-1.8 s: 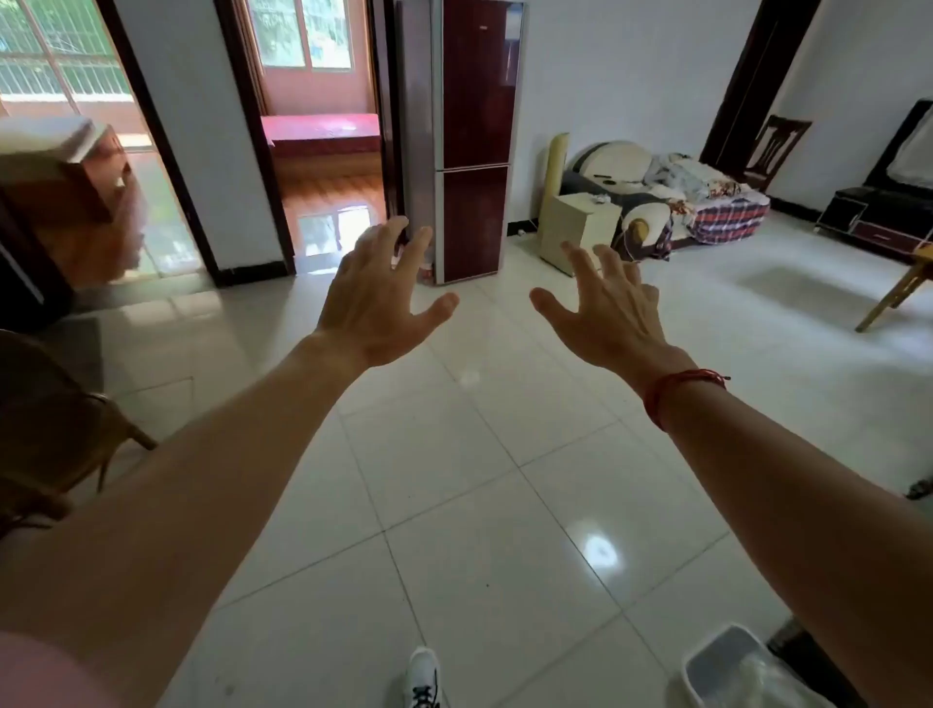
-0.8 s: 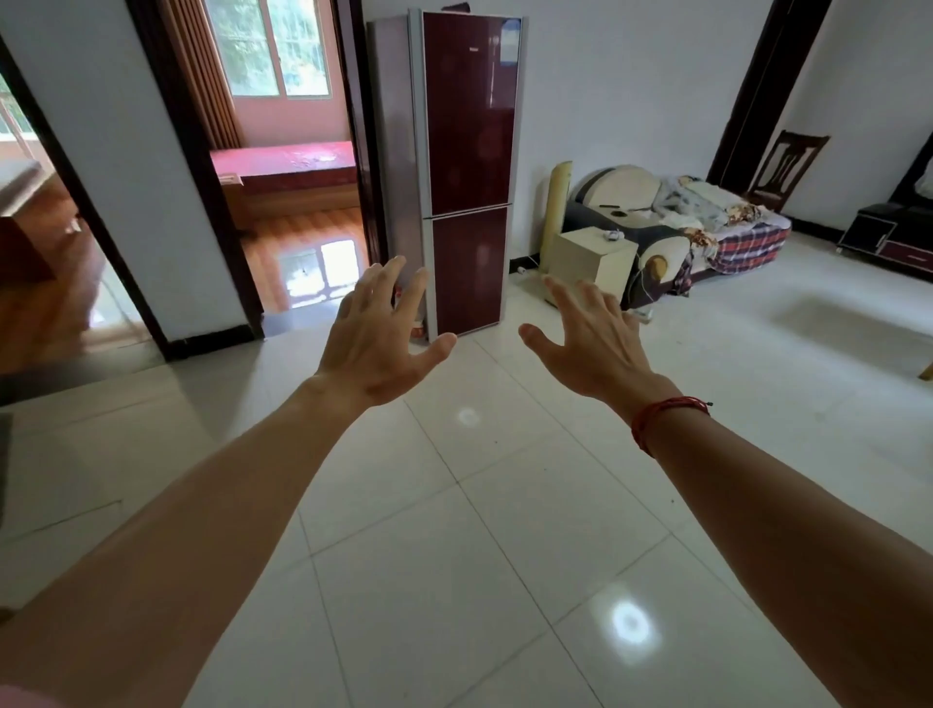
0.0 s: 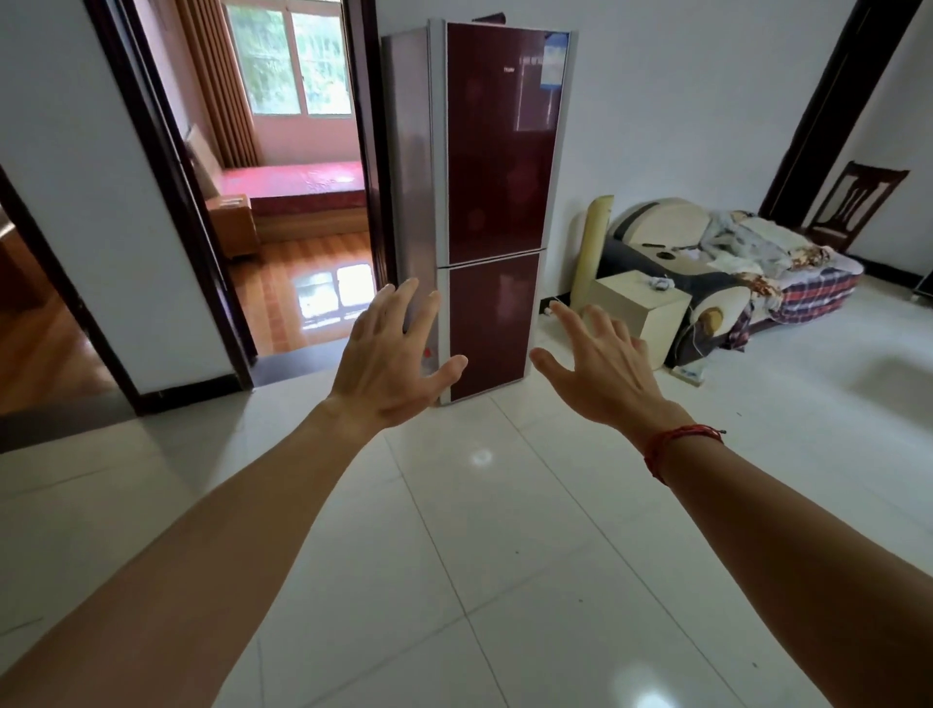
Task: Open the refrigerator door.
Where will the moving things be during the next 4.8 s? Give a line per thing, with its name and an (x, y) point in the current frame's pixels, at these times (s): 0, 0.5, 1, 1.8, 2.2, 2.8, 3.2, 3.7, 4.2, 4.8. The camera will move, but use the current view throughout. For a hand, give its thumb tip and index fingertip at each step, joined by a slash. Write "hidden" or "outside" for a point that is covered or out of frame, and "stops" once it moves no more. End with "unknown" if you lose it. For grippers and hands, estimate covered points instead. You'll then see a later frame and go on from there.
maroon upper refrigerator door: (501, 147) (501, 147) (501, 147) (501, 147) (501, 147) (501, 147) (501, 147) (507, 138) (510, 138) (531, 151)
left hand: (460, 353)/(430, 299) (455, 254)/(438, 224) (471, 211)/(457, 189) (441, 184)/(431, 171) (437, 166)/(428, 152) (441, 144)/(432, 125) (441, 124)/(432, 115) (439, 124)/(435, 125) (448, 125)/(444, 125) (487, 146)/(485, 141)
right hand: (532, 350)/(555, 300) (500, 256)/(517, 228) (505, 213)/(517, 193) (470, 190)/(479, 176) (461, 176)/(472, 159) (462, 151)/(470, 130) (451, 155)/(462, 128) (442, 160)/(455, 130) (444, 167)/(465, 131) (474, 161)/(504, 136)

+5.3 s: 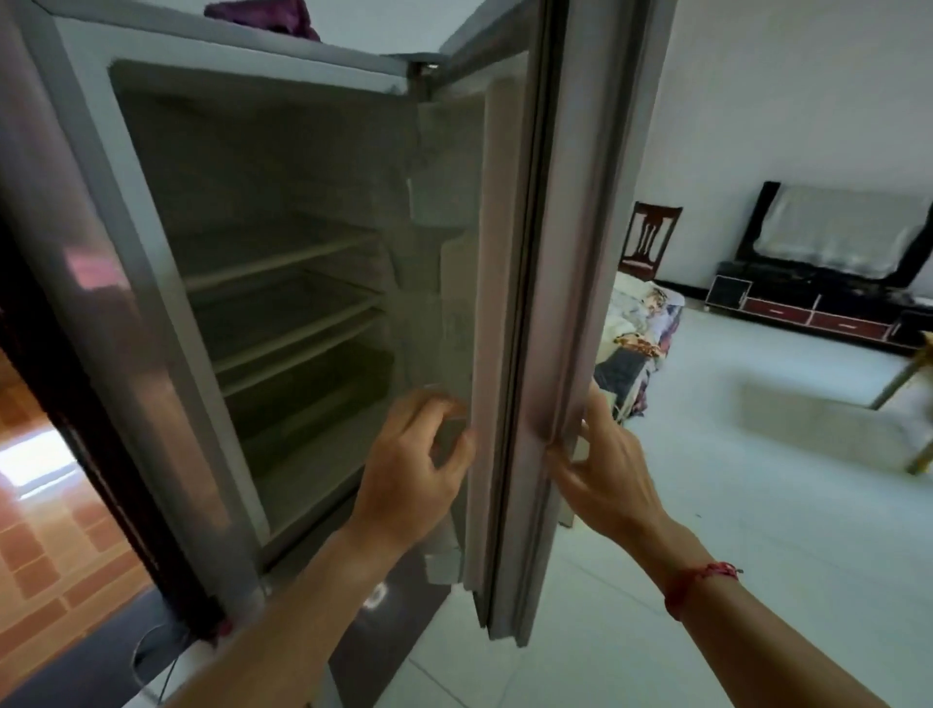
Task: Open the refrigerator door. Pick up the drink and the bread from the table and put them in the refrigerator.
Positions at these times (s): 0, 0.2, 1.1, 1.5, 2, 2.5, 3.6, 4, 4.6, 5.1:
maroon upper refrigerator door: (503, 321) (536, 314) (576, 278) (577, 268) (581, 253) (584, 245) (617, 216) stops
left hand: (472, 429)/(467, 415) (481, 406)/(475, 379) (586, 379)/(599, 350) (625, 366)/(642, 334) (625, 358)/(655, 316) (625, 356)/(652, 311) (463, 346)/(429, 304) (355, 370)/(316, 320) (454, 351)/(422, 303) (645, 404)/(630, 343)
right hand: (550, 445)/(563, 374) (610, 438)/(619, 383) (696, 406)/(754, 324) (712, 373)/(753, 314) (696, 337)/(727, 297) (684, 329)/(716, 293) (512, 320)/(532, 269) (412, 350)/(424, 286) (504, 349)/(518, 290) (705, 413)/(747, 354)

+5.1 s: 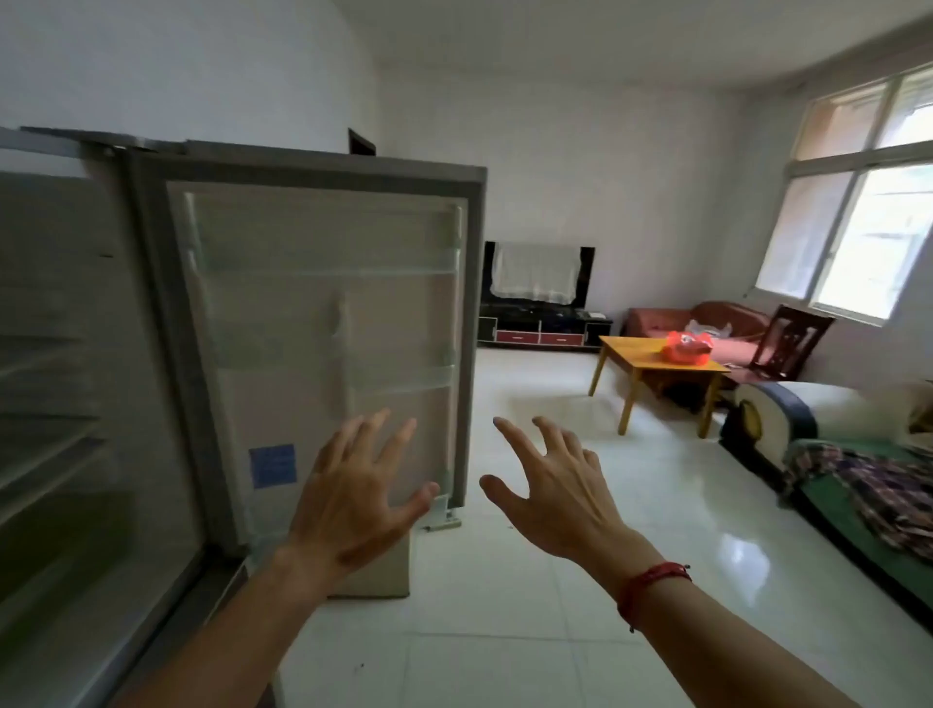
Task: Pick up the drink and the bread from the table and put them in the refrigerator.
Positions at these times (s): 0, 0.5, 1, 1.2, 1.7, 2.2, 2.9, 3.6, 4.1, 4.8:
left hand: (434, 483)/(409, 423) (692, 514)/(658, 450) (819, 528)/(771, 464) (837, 531)/(787, 470) (770, 461)/(742, 421) (725, 389)/(707, 368) (729, 344)/(715, 332) (715, 323)/(704, 317) (723, 318)/(714, 313) (724, 311)/(714, 309)
right hand: (484, 471)/(500, 409) (779, 528)/(803, 465) (920, 547)/outside outside (823, 466)/(839, 430) (767, 395)/(783, 375) (763, 352)/(772, 340) (738, 327)/(745, 320) (741, 321)/(747, 316) (738, 316)/(741, 311)

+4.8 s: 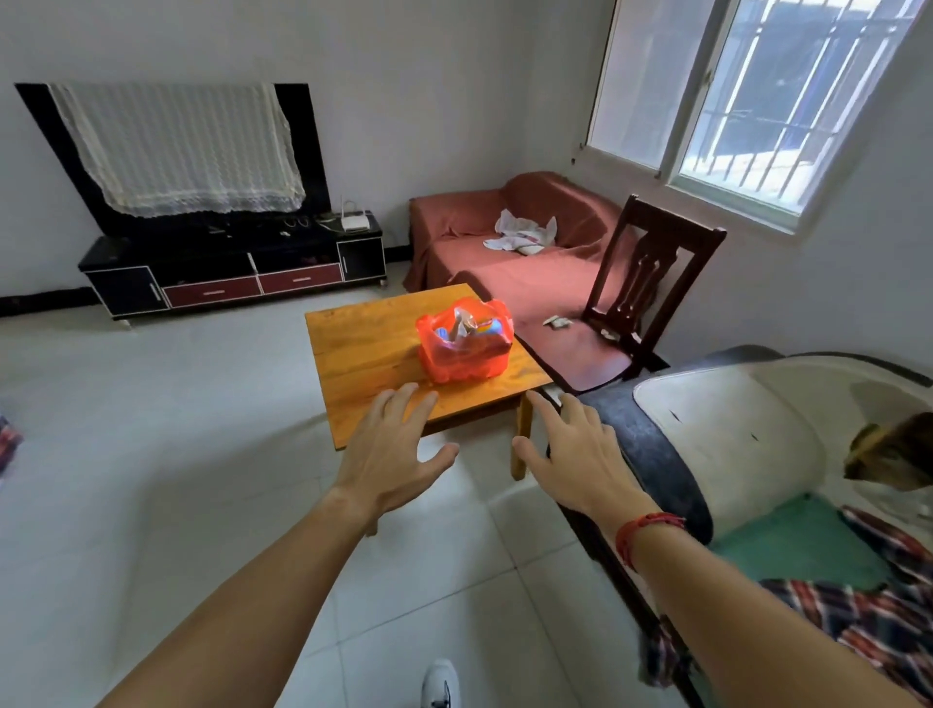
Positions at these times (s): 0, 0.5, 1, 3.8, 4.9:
lavender and blue drink can: (443, 334) (443, 334) (443, 334) (446, 342) (438, 150)
packaged brown bread: (464, 324) (464, 324) (464, 324) (461, 316) (484, 130)
left hand: (455, 441)/(431, 394) (446, 335)/(432, 312) (448, 299)/(431, 280) (457, 339)/(442, 332) (449, 157)/(436, 137)
right hand: (518, 436)/(532, 389) (481, 329)/(494, 303) (481, 299)/(491, 280) (461, 319)/(468, 319) (493, 146)/(492, 128)

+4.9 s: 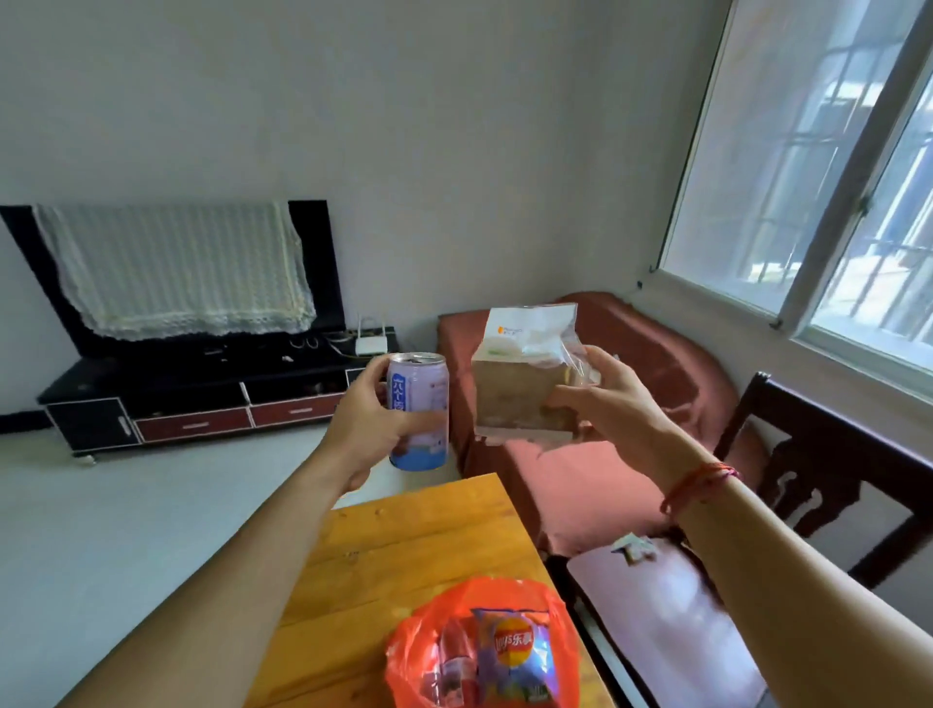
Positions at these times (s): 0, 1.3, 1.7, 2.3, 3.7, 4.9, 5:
lavender and blue drink can: (418, 412) (5, 422) hidden hidden hidden hidden hidden
packaged brown bread: (526, 374) (271, 346) outside hidden hidden hidden hidden
left hand: (443, 426)/(420, 373) (54, 430)/outside unknown
right hand: (545, 401)/(546, 357) (295, 376)/(291, 313) outside unknown

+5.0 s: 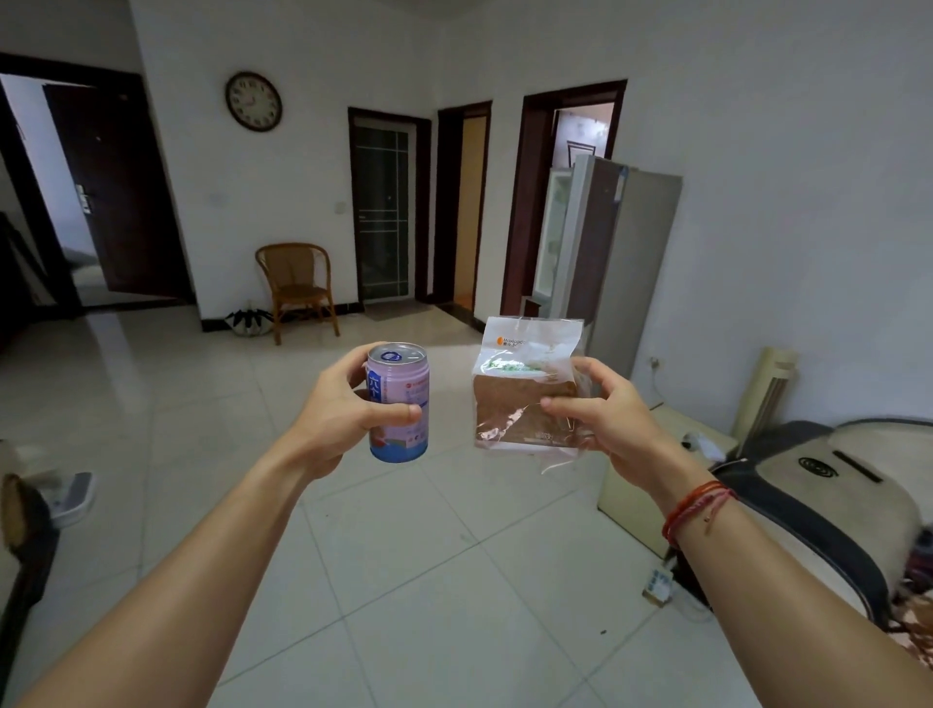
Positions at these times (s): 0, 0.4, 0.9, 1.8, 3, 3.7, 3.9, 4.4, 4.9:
lavender and blue drink can: (398, 403) (390, 334) (413, 288) (432, 242) (481, 226) (516, 220) (527, 219) (554, 212) (571, 208)
packaged brown bread: (528, 388) (474, 325) (473, 283) (470, 243) (509, 228) (539, 224) (548, 220) (573, 211) (592, 210)
left hand: (419, 413)/(402, 351) (405, 337)/(395, 300) (424, 290)/(415, 265) (438, 244)/(433, 228) (484, 228)/(483, 217) (517, 223)/(520, 213) (528, 223)/(531, 211) (556, 214)/(558, 205) (573, 210)/(575, 201)
right hand: (539, 404)/(546, 365) (482, 336)/(488, 313) (479, 291)/(484, 275) (472, 248)/(476, 236) (509, 232)/(515, 224) (539, 226)/(544, 220) (548, 223)/(552, 216) (572, 213)/(579, 207) (589, 211)/(599, 209)

